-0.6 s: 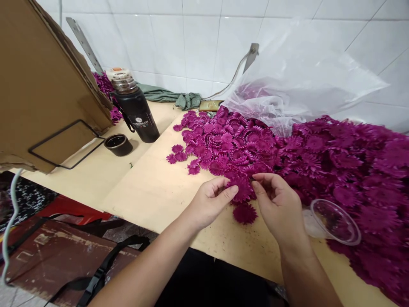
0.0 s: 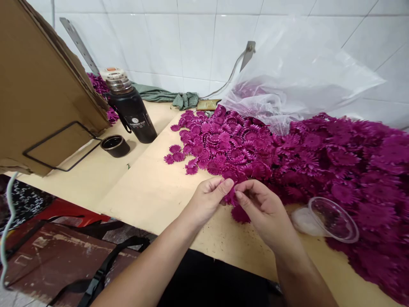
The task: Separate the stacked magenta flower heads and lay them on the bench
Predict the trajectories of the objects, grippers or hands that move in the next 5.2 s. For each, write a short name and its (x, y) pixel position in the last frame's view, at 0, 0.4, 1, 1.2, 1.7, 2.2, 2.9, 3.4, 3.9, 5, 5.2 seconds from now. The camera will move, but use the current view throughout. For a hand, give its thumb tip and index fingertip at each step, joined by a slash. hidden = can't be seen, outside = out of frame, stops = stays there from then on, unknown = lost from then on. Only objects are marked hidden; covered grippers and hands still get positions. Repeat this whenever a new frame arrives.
stack of magenta flower heads: (231, 194) (232, 184) (236, 191) (232, 190) (237, 193) (232, 183) (229, 190) (233, 186) (231, 190) (246, 192) (244, 193)
left hand: (239, 179)/(224, 197) (240, 183)/(229, 201) (239, 193)/(235, 197) (238, 188)/(229, 198) (246, 190)/(238, 198) (239, 187)/(228, 195) (239, 181)/(222, 197) (237, 181)/(230, 189) (242, 182)/(227, 197) (241, 192)/(241, 187) (248, 196)/(248, 195)
right hand: (236, 191)/(236, 192) (234, 192)/(234, 193) (252, 186)/(250, 174) (232, 198)/(235, 184) (236, 194)/(235, 186) (240, 186)/(230, 186) (229, 191)/(226, 192) (256, 180)/(257, 171) (230, 196)/(229, 188) (257, 187)/(253, 190) (249, 193)/(248, 192)

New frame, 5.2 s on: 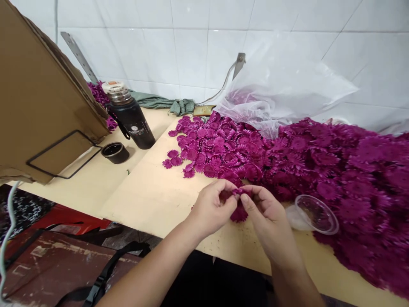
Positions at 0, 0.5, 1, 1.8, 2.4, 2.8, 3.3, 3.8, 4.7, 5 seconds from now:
stack of magenta flower heads: (236, 194) (246, 191) (232, 187) (223, 180) (229, 179) (243, 201) (244, 201) (245, 208) (253, 212) (252, 206)
left hand: (240, 196)/(240, 195) (250, 200)/(246, 189) (239, 191)/(241, 186) (229, 181)/(236, 174) (223, 173)/(224, 178) (249, 195)/(245, 200) (248, 200)/(244, 200) (249, 207)/(249, 209) (255, 204)/(256, 205) (252, 205)/(253, 206)
right hand: (240, 193)/(240, 192) (251, 191)/(248, 192) (238, 178)/(242, 193) (255, 191)/(253, 202) (247, 201)/(260, 224) (245, 200)/(246, 203) (252, 202)/(244, 200) (250, 195)/(255, 218) (253, 201)/(252, 217) (257, 206)/(249, 206)

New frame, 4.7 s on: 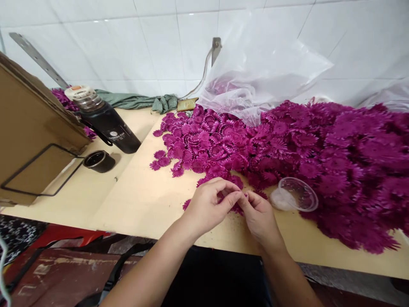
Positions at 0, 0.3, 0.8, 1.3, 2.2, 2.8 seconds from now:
stack of magenta flower heads: (238, 201) (236, 197) (230, 198) (221, 183) (226, 182) (230, 175)
left hand: (239, 194)/(241, 194) (237, 195)/(238, 196) (230, 188)/(228, 191) (220, 170)/(228, 180) (238, 177)/(229, 174) (234, 172)/(227, 176)
right hand: (236, 191)/(239, 206) (239, 197)/(234, 197) (235, 194)/(238, 208) (242, 182)/(241, 185) (226, 187)/(223, 186) (230, 177)/(231, 180)

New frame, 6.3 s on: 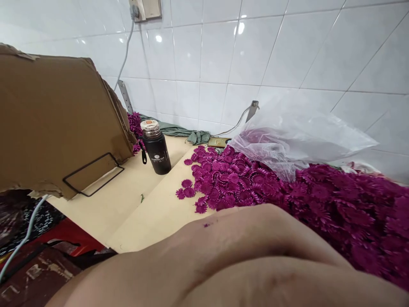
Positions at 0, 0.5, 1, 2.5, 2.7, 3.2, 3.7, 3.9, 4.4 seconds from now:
small black cup: hidden hidden (180, 247) (143, 180) stops
stack of magenta flower heads: (187, 184) (187, 184) (187, 184) (187, 184) (188, 181) (213, 185) (245, 219) (244, 222) (254, 238)

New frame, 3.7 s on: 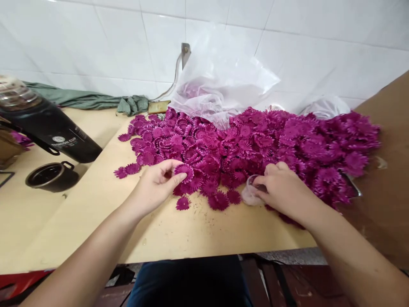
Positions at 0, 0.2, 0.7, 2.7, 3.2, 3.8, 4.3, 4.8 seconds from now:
stack of magenta flower heads: (183, 173) (182, 176) (192, 185) hidden hidden (245, 198) (210, 173) (206, 174)
left hand: (187, 174)/(187, 172) (186, 177)/(186, 175) (197, 186)/(198, 184) (288, 216)/(294, 207) (264, 193)/(266, 203) (242, 198)/(247, 201) (205, 172)/(199, 180) (204, 175)/(205, 174)
right hand: (254, 189)/(254, 189) (254, 193)/(253, 189) (254, 192)/(253, 198) unknown

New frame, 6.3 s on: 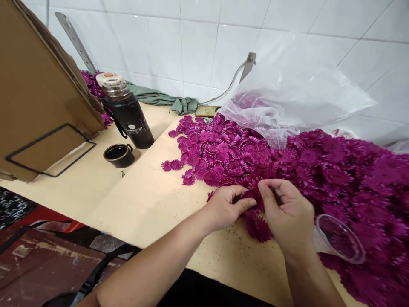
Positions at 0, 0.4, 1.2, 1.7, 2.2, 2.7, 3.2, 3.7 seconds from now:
stack of magenta flower heads: (252, 196) (245, 188) (237, 189) (243, 196) (234, 187) (242, 189) (237, 186) (247, 189)
left hand: (263, 202)/(250, 207) (250, 194)/(237, 201) (245, 178)/(230, 194) (249, 194)/(249, 194) (250, 186)/(235, 197) (250, 189)/(240, 197) (245, 183)/(231, 196) (253, 189)/(243, 199)
right hand: (262, 182)/(259, 185) (250, 187)/(249, 179) (237, 194)/(236, 191) (303, 155)/(304, 152) (238, 196)/(235, 186) (247, 181)/(245, 184) (268, 169)/(270, 158) (251, 180)/(255, 184)

